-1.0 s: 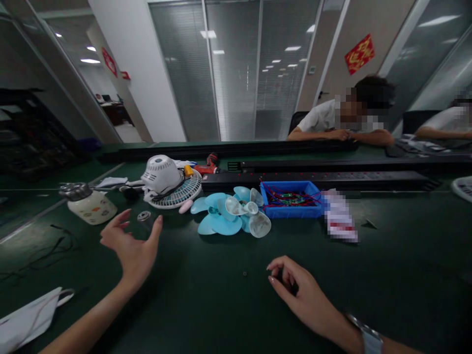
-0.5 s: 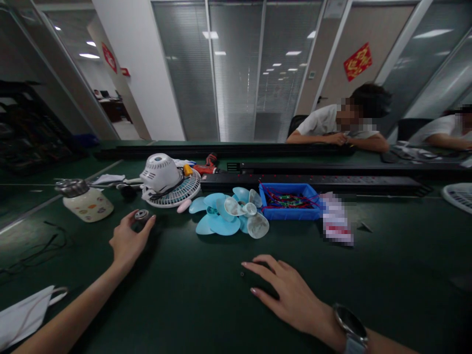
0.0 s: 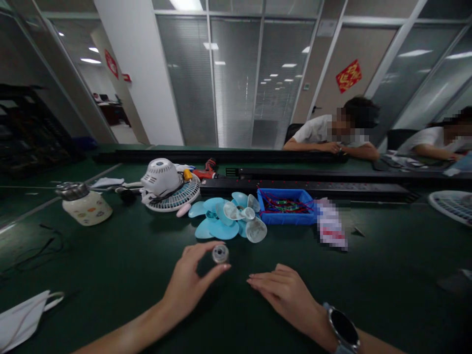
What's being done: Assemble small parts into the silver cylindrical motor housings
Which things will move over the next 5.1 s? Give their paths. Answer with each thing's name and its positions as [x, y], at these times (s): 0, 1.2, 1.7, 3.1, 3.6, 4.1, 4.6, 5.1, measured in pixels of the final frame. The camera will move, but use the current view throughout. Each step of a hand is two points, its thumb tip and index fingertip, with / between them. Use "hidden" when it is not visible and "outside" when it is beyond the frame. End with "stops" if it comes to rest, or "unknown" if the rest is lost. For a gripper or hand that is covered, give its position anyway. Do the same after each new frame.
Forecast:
silver cylindrical motor housing: [220, 256] [247, 278] [247, 277] [185, 233] [144, 226] [149, 226] stops
small dark motor part: hidden hidden [254, 264] hidden hidden [268, 272] [184, 233] [166, 237]
left hand: [222, 263]/[219, 246] [256, 295]/[253, 272] [254, 294]/[252, 271] [197, 242]/[187, 231] [158, 225]/[139, 221] [269, 291]/[277, 285] [185, 237]/[177, 237] [165, 232]/[145, 243]
right hand: [259, 287]/[246, 285] [251, 277]/[243, 274] [261, 272]/[256, 267] [266, 283]/[262, 278] [266, 284]/[263, 280] [277, 259]/[277, 257] [275, 261]/[274, 258] [273, 262]/[273, 260]

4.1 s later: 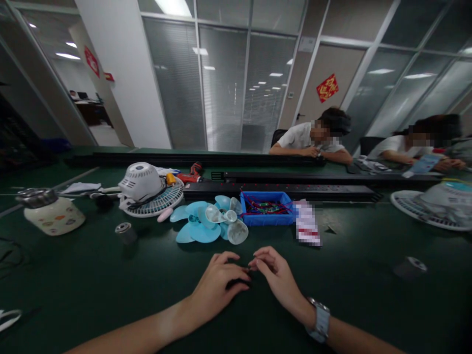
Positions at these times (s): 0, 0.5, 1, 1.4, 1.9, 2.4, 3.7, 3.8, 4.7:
silver cylindrical motor housing: [126, 233] [126, 233] [126, 233] [121, 233] [121, 231] [123, 234] [133, 234] [126, 234] [227, 276]
small dark motor part: [249, 271] [165, 237] [146, 242] [146, 242] [146, 242] [146, 242] [132, 226] [127, 229] [227, 272]
left hand: [248, 289]/[255, 283] [165, 242]/[157, 242] [145, 237]/[123, 250] [141, 229]/[124, 227] [139, 229]/[124, 225] [139, 231]/[127, 228] [132, 228]/[125, 223] [138, 232]/[123, 221] [232, 295]/[232, 273]
right hand: [255, 258]/[256, 256] [253, 259]/[253, 257] [252, 261]/[252, 259] [252, 261]/[252, 260] [257, 257]/[255, 259] [257, 258]/[255, 260] [255, 259]/[255, 259] [256, 259]/[254, 259] [241, 272]/[235, 260]

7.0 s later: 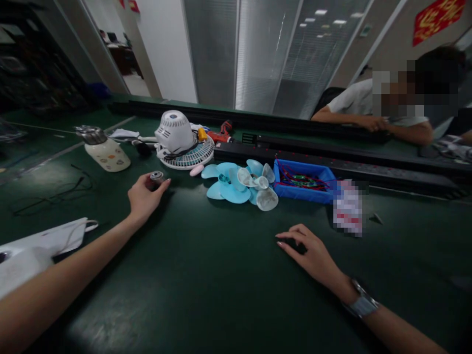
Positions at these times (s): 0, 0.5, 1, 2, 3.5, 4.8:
silver cylindrical motor housing: [155, 180] [161, 180] [161, 180] [161, 180] [239, 231] [218, 203]
left hand: [170, 180]/[159, 175] [241, 227]/[246, 213] [285, 247]/[294, 249] [153, 172]/[154, 167] [242, 242]/[245, 229] [222, 212]/[218, 199]
right hand: [283, 245]/[277, 237] [286, 239]/[289, 233] [298, 228]/[297, 226] [295, 230]/[294, 227] [286, 233]/[282, 227] [284, 241]/[281, 237]

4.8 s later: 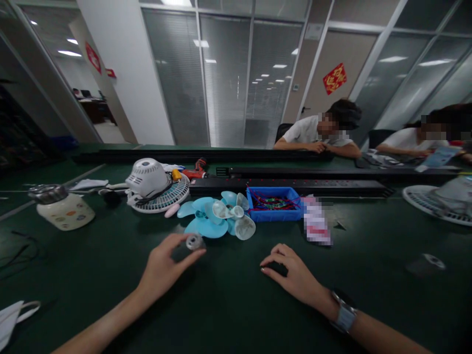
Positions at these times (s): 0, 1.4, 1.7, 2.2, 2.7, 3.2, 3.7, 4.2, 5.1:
silver cylindrical motor housing: [194, 243] [130, 228] [130, 228] [130, 228] [130, 228] [130, 228] [130, 228] [130, 228] [170, 250]
left hand: [199, 252]/[194, 238] [226, 247]/[239, 243] [129, 201]/[129, 195] [124, 218]/[128, 213] [126, 217]/[130, 214] [126, 215]/[133, 212] stops
right hand: [266, 269]/[262, 265] [279, 243]/[274, 245] [278, 244]/[274, 245] [277, 245]/[274, 245] [277, 246]/[273, 245] [277, 247]/[273, 246] [276, 248]/[273, 246] [274, 250]/[272, 249] [273, 251]/[271, 249]

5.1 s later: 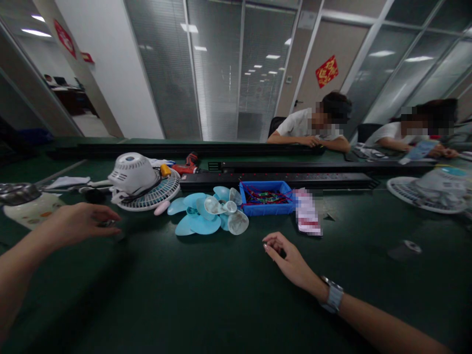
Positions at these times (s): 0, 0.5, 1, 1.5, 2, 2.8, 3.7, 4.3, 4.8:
silver cylindrical motor housing: [159, 249] [193, 265] [194, 266] [192, 267] [194, 268] [104, 231] [97, 232] stops
right hand: [266, 245]/[264, 242] [267, 245]/[265, 241] [198, 270]/[195, 257] [191, 265]/[193, 262] [244, 268]/[241, 264] [244, 269]/[238, 259] [247, 252]/[246, 248] [251, 245]/[249, 247] [251, 244]/[249, 245]

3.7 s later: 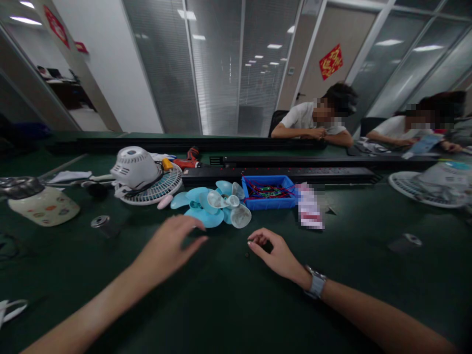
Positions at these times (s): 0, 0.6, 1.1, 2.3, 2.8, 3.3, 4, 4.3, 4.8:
silver cylindrical motor housing: [105, 226] [105, 226] [105, 226] [107, 226] [219, 259] [218, 262] [217, 260] [116, 220] [111, 223]
small dark motor part: [247, 256] [250, 258] hidden hidden [220, 256] [232, 258] [249, 260] [252, 260] [257, 260]
left hand: [196, 240]/[197, 230] [250, 263]/[252, 260] [114, 209]/[104, 205] [126, 225]/[98, 217] [226, 272]/[217, 237] [225, 274]/[216, 239] [223, 270]/[222, 250] [135, 222]/[124, 215] [163, 229]/[129, 207]
right hand: [250, 246]/[248, 241] [254, 238]/[251, 240] [254, 238]/[251, 239] [254, 237]/[251, 238] [234, 264]/[226, 248] [216, 258]/[215, 257] [252, 266]/[249, 256] [252, 265]/[248, 255] [262, 242]/[256, 239]

